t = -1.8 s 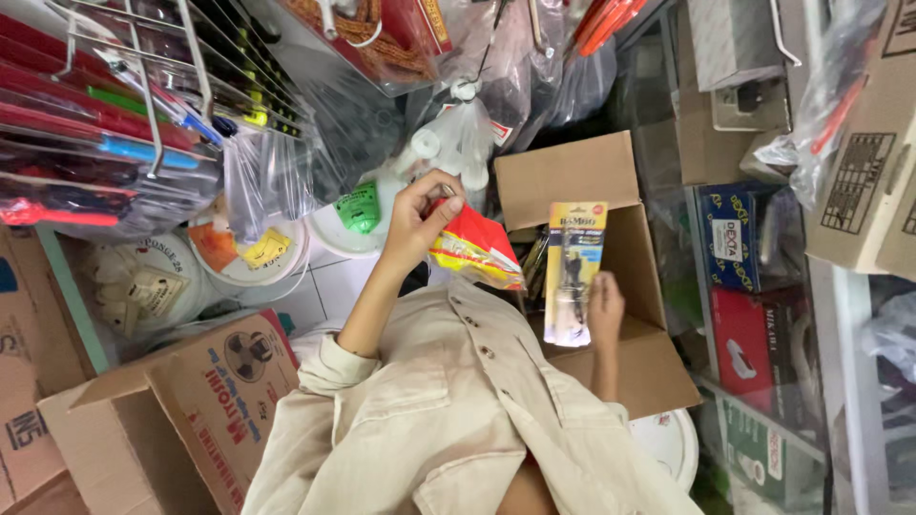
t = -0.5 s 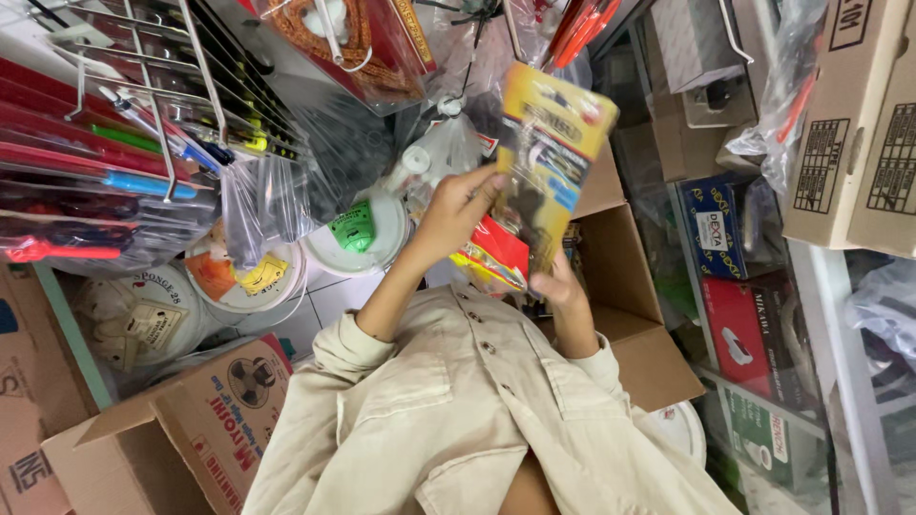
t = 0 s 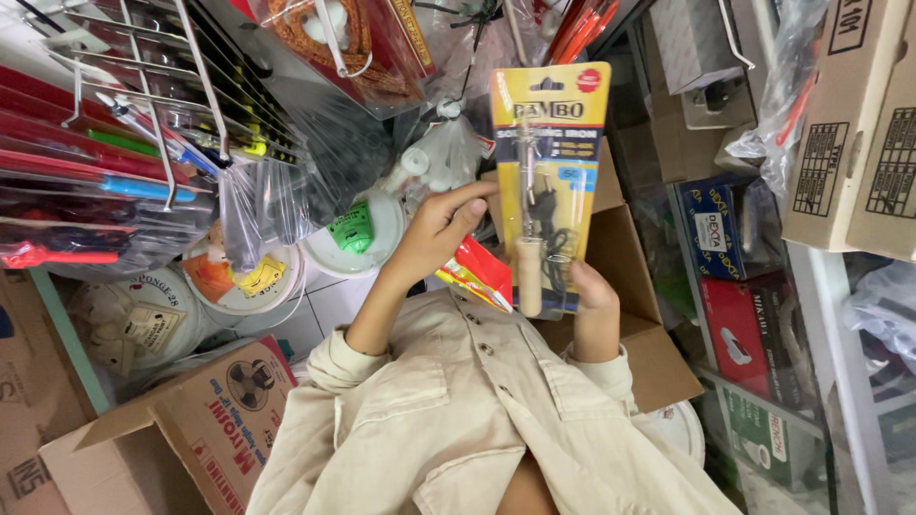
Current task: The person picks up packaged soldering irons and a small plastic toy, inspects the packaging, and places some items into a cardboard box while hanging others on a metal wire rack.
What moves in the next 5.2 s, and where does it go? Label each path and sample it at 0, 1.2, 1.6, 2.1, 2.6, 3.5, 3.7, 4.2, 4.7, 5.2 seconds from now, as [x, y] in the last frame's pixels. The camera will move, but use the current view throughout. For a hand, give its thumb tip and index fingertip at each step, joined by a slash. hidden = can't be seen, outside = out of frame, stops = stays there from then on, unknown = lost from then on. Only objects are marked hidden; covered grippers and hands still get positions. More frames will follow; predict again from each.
yellow packaged soldering iron: [548, 189] [601, 188] [611, 168] [540, 201] [547, 224] [520, 245] [510, 219] [479, 206] [575, 178] [549, 238]
red and yellow Panda packet with wire hook: [477, 275] [481, 293] [492, 288] [490, 276] [484, 277] [462, 284] [463, 287] [483, 284] [458, 271] [435, 264]
left hand: [487, 201]/[502, 187] [504, 239]/[517, 193] [515, 232]/[529, 189] [512, 186]/[512, 225] [494, 177]/[524, 191] [477, 225]/[493, 216] [472, 215]/[489, 216] [475, 191]/[503, 183] [454, 189]/[490, 186] [421, 184]/[457, 184]
right hand: [575, 267]/[532, 237] [625, 228]/[566, 202] [548, 232]/[610, 185] [559, 240]/[560, 208] [574, 207]/[548, 196] [511, 263]/[512, 235] [499, 264]/[510, 221] [494, 259]/[550, 197] [545, 274]/[504, 227] [516, 273]/[505, 223]

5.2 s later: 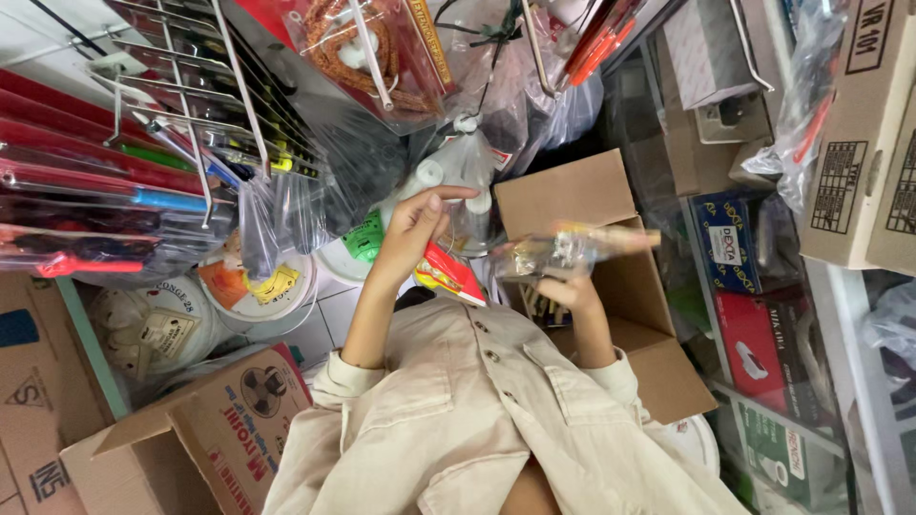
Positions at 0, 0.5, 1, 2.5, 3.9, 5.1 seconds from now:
yellow packaged soldering iron: [565, 252] [552, 181] [537, 159] [485, 68] stops
red and yellow Panda packet with wire hook: [449, 275] [445, 278] [448, 279] [495, 260] [518, 269] [550, 213]
left hand: [438, 197]/[472, 196] [429, 199]/[462, 200] [438, 201]/[470, 204] [440, 166]/[477, 191] [500, 249]/[502, 241] [478, 200]/[464, 150]
right hand: [529, 284]/[518, 235] [534, 251]/[533, 219] [535, 218]/[529, 186] [488, 248]/[490, 185] [519, 208]/[514, 181] [534, 187]/[489, 199]

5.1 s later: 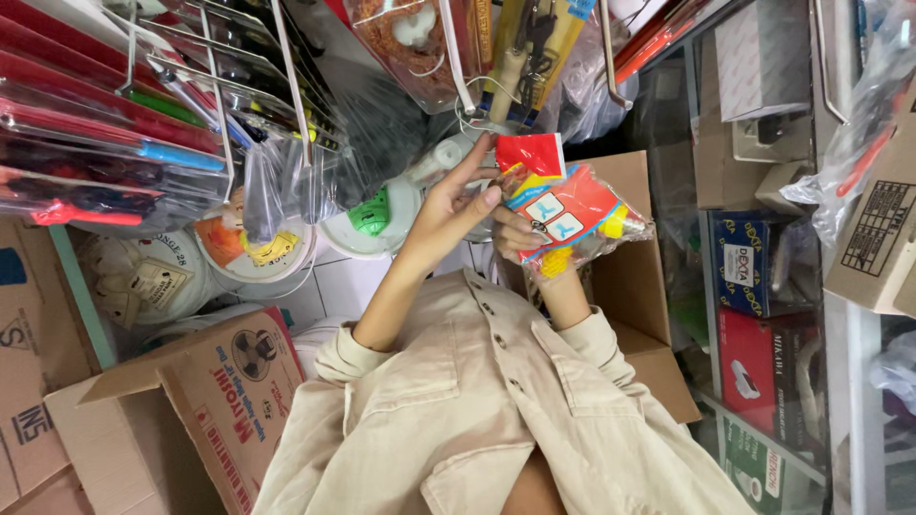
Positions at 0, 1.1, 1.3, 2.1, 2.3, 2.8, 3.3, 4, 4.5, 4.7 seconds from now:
red and yellow Panda packet with wire hook: [568, 212] [518, 256] [494, 275] [537, 214] [520, 198] [553, 197] [589, 217] [550, 213] [561, 231] [573, 222]
left hand: [498, 191]/[489, 135] [496, 191]/[508, 190] [501, 202]/[507, 191] [541, 211]/[569, 256] [558, 240]/[542, 269] [501, 198]/[478, 186] [475, 214]/[483, 195] [491, 245]/[486, 216] [508, 227]/[526, 214] [520, 204]/[545, 224]
right hand: [555, 182]/[508, 190] [588, 301]/[535, 241] [556, 278]/[523, 237] [686, 114]/[662, 141] [686, 111]/[667, 121] [687, 138]/[682, 172] [682, 177]/[659, 158] [719, 149]/[667, 136] [737, 214]/[727, 205] [800, 167]/[805, 180]

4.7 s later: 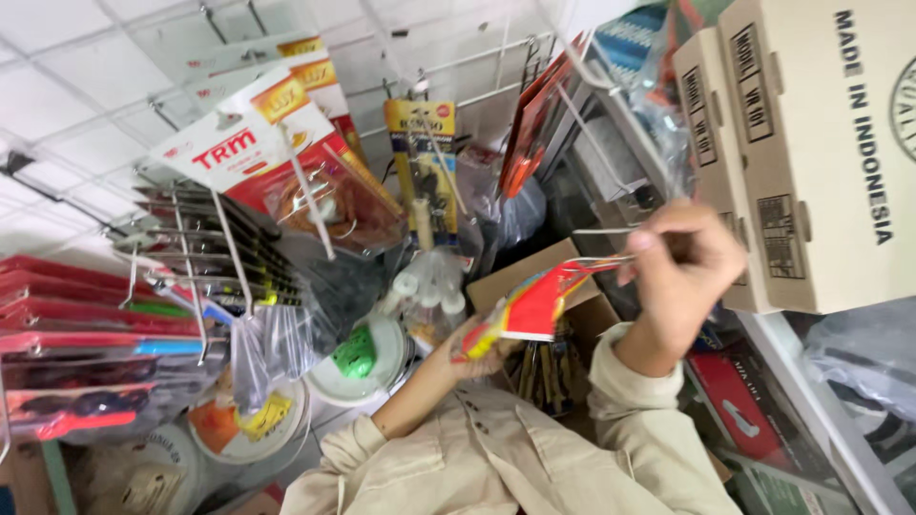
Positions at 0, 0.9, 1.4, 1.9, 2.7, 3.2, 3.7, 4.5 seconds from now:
red and yellow Panda packet with wire hook: [522, 312] [726, 67] [599, 6] outside outside [583, 2] [589, 13] hidden
left hand: [485, 310]/[512, 322] [591, 227]/[637, 205] [563, 250]/[609, 251] [532, 151]/[552, 114] [530, 74]/[532, 29] [564, 69]/[554, 21] [547, 94]/[550, 46] [519, 354]/[536, 347]
right hand: [640, 223]/[651, 231] outside outside outside unknown

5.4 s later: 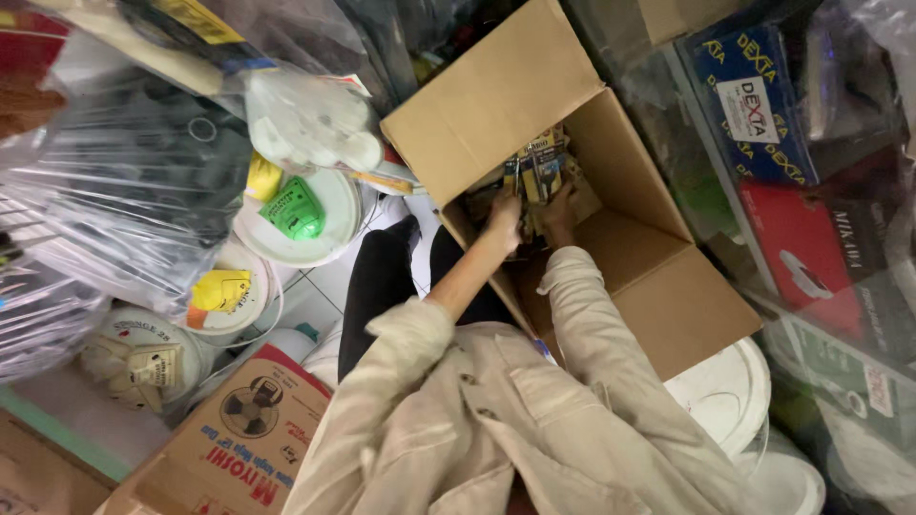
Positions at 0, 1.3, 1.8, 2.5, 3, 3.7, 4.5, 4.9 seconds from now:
yellow packaged soldering iron: hidden [527, 216] [448, 194] [389, 207] [389, 187] [435, 172] [365, 265] [390, 212]
yellow packaged soldering iron: hidden [598, 203] [572, 153] [544, 143] [567, 140] [490, 172] [462, 190] [498, 151]
left hand: [525, 182]/[527, 165] [524, 184]/[526, 178] [401, 148]/[449, 152] [366, 178]/[396, 160] [365, 161]/[393, 149] [410, 165]/[452, 151] [434, 170]/[494, 208] [378, 194]/[416, 186]
right hand: [516, 194]/[568, 165] [607, 180]/[586, 180] [611, 149]/[557, 139] [579, 140]/[546, 121] [565, 169]/[566, 62] [467, 228]/[544, 127] [533, 113]/[581, 37] [580, 41]/outside

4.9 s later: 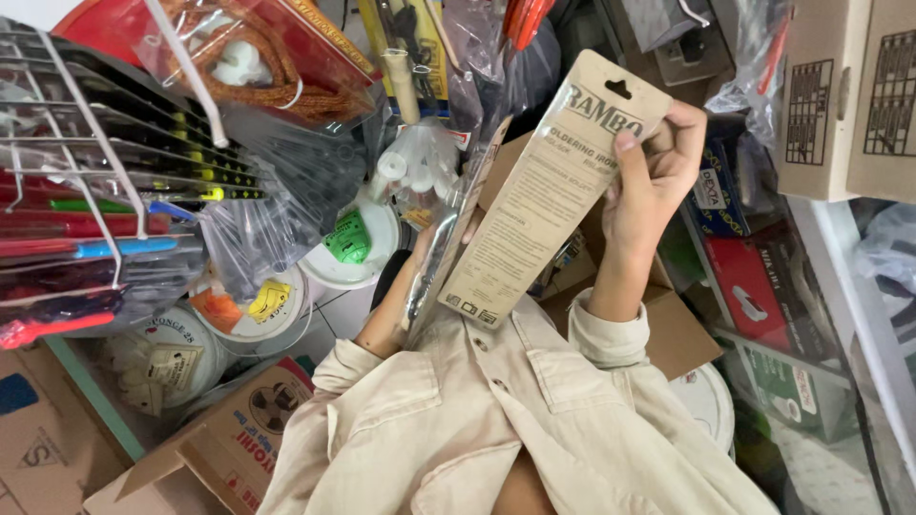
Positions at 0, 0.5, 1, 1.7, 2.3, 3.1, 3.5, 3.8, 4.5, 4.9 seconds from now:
yellow packaged soldering iron: [451, 236] [451, 230] [481, 229] [437, 212] [438, 187] [433, 194] [435, 205] [460, 204] [450, 197] [420, 212]
yellow packaged soldering iron: [551, 193] [526, 182] [507, 238] [541, 198] [499, 203] [490, 201] [481, 190] [511, 205] [519, 201] [608, 157]
left hand: [446, 221]/[474, 220] [454, 209]/[486, 217] [470, 212]/[487, 193] [421, 198]/[462, 177] [430, 204]/[456, 201] [398, 167]/[450, 145] [404, 170]/[451, 152] [429, 180]/[474, 171] [420, 174]/[459, 170] [394, 193]/[431, 187]
right hand: [621, 129]/[657, 112] [585, 152]/[658, 97] [475, 262]/[504, 167] [566, 214]/[524, 179] [512, 254]/[515, 210] [537, 272]/[553, 252] [521, 290]/[519, 286] [537, 283]/[578, 275] [566, 255]/[581, 231] [726, 210]/[724, 184]

